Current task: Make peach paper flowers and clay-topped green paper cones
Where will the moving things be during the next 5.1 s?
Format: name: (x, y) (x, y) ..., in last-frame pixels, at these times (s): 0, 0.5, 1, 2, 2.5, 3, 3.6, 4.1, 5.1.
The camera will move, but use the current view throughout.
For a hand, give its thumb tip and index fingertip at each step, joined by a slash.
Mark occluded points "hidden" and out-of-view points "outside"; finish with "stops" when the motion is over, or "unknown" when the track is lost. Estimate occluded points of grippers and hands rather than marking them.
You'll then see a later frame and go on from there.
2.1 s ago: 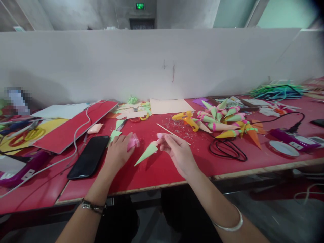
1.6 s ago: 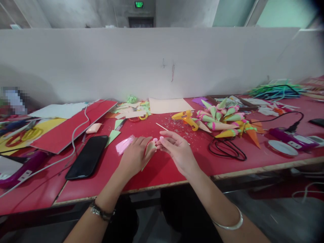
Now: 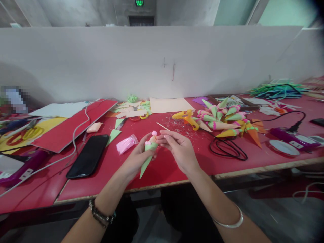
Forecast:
green paper cone with peach and pink clay top: (149, 151) (151, 151) (150, 152) (153, 152) (154, 153) (152, 146) (140, 160) stops
plastic packet of pink clay: (127, 144) (127, 144) (127, 144) (127, 144) (127, 144) (127, 144) (130, 141) (137, 137) (149, 151)
left hand: (157, 152)/(153, 133) (158, 153)/(154, 133) (150, 138)/(154, 132) (153, 140)/(150, 130) (152, 141)/(150, 131) (155, 147)/(154, 140) (130, 145)/(130, 138) (139, 143)/(139, 129) (155, 153)/(155, 141)
right hand: (165, 135)/(161, 133) (163, 137)/(161, 137) (161, 139)/(159, 137) (158, 143)/(156, 142) (159, 143)/(158, 141) (165, 137)/(163, 137) (164, 139)/(161, 139) (158, 144)/(152, 139) (154, 149)/(151, 149)

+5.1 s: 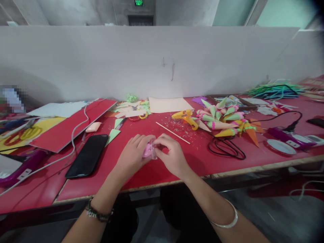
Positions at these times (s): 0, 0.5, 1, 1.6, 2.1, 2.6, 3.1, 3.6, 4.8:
plastic packet of pink clay: (149, 150) (127, 139) (121, 145) stops
left hand: (154, 152)/(154, 140) (131, 143)/(127, 128) (153, 156)/(151, 146) (151, 143)/(155, 147) (154, 141)/(156, 147) (155, 143)/(155, 151) (153, 143)/(153, 152) (133, 134)/(129, 144) (133, 135)/(133, 134)
right hand: (154, 148)/(150, 149) (166, 133)/(161, 139) (161, 137)/(158, 134) (158, 141)/(154, 140) (157, 142)/(149, 138) (155, 146)/(152, 148) (156, 145)/(150, 145) (162, 138)/(158, 137) (164, 136)/(163, 138)

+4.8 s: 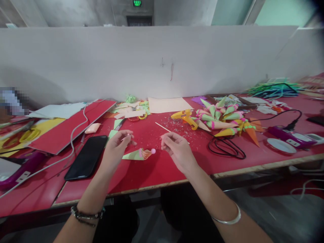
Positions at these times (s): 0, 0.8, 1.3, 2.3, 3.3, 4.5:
green paper cone with peach and pink clay top: (137, 155) (139, 156) (145, 147) (150, 145) (150, 145) (155, 146)
left hand: (132, 136)/(133, 135) (141, 161)/(143, 150) (150, 149)/(147, 148) (152, 149)/(151, 134) (151, 149)/(151, 134) (147, 143)/(155, 142)
right hand: (163, 137)/(162, 138) (161, 138)/(158, 137) (154, 146)/(150, 143) (155, 144)/(151, 142) (155, 143)/(158, 138) (160, 140)/(165, 126)

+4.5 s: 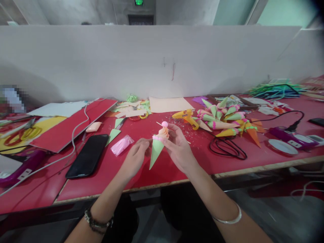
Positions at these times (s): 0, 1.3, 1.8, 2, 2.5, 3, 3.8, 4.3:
green paper cone with peach and pink clay top: (157, 145) (154, 140) (148, 155) (148, 155) (148, 155) (148, 155) (151, 155) hidden
plastic packet of pink clay: (122, 145) (122, 145) (128, 141) (130, 142) (145, 147) (148, 149) (119, 139) (119, 139)
left hand: (149, 142)/(156, 141) (159, 148)/(162, 150) (137, 143)/(129, 138) (133, 145)/(128, 143) (152, 152)/(150, 137) (157, 153)/(155, 139) (155, 151)/(146, 138) unknown
right hand: (162, 139)/(167, 125) (153, 144)/(150, 143) (155, 149)/(156, 152) (155, 147)/(153, 149) (154, 146)/(149, 141) (155, 144)/(155, 145) (164, 136)/(162, 134) (164, 135)/(161, 139)

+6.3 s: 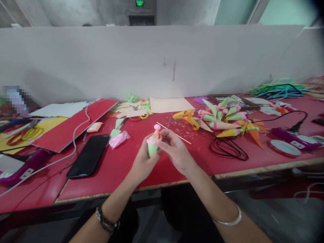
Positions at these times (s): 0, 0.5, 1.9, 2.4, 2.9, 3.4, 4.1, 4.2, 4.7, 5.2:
green paper cone with peach and pink clay top: (153, 144) (152, 142) (151, 165) (151, 165) (151, 165) (151, 158) (147, 149) (147, 149) (151, 148) (154, 148)
plastic packet of pink clay: (119, 139) (119, 139) (144, 148) (150, 153) (133, 141) (123, 143) stops
left hand: (161, 148)/(159, 135) (160, 150)/(150, 129) (151, 155)/(149, 139) (154, 158)/(152, 144) (135, 144)/(135, 134) (153, 149)/(150, 136) (151, 147)/(147, 136) (152, 147)/(146, 136) (154, 144)/(157, 140) (154, 142)/(157, 139)
right hand: (158, 143)/(160, 135) (152, 149)/(151, 137) (151, 150)/(146, 146) (156, 154)/(153, 154) (166, 136)/(167, 138) (163, 138)/(160, 134) (161, 139)/(159, 139) (161, 139)/(160, 142) (165, 136)/(165, 139) (164, 136)/(163, 134)

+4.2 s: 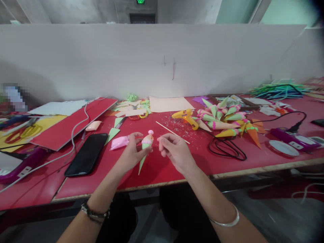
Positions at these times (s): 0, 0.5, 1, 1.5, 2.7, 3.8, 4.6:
green paper cone with peach and pink clay top: (145, 148) (149, 147) (152, 147) (153, 147) (153, 146) (139, 147) (139, 147)
plastic packet of pink clay: (120, 142) (120, 142) (120, 142) (120, 142) (120, 142) (127, 141) (144, 147)
left hand: (150, 147)/(144, 136) (152, 143)/(156, 139) (152, 141)/(155, 138) (157, 145)/(154, 138) (157, 150)/(155, 135) (129, 144)/(128, 136) (149, 151)/(147, 141)
right hand: (159, 138)/(158, 142) (163, 135)/(162, 139) (162, 136)/(161, 133) (160, 137)/(158, 135) (154, 143)/(154, 136) (163, 137)/(162, 135) (149, 152)/(143, 151)

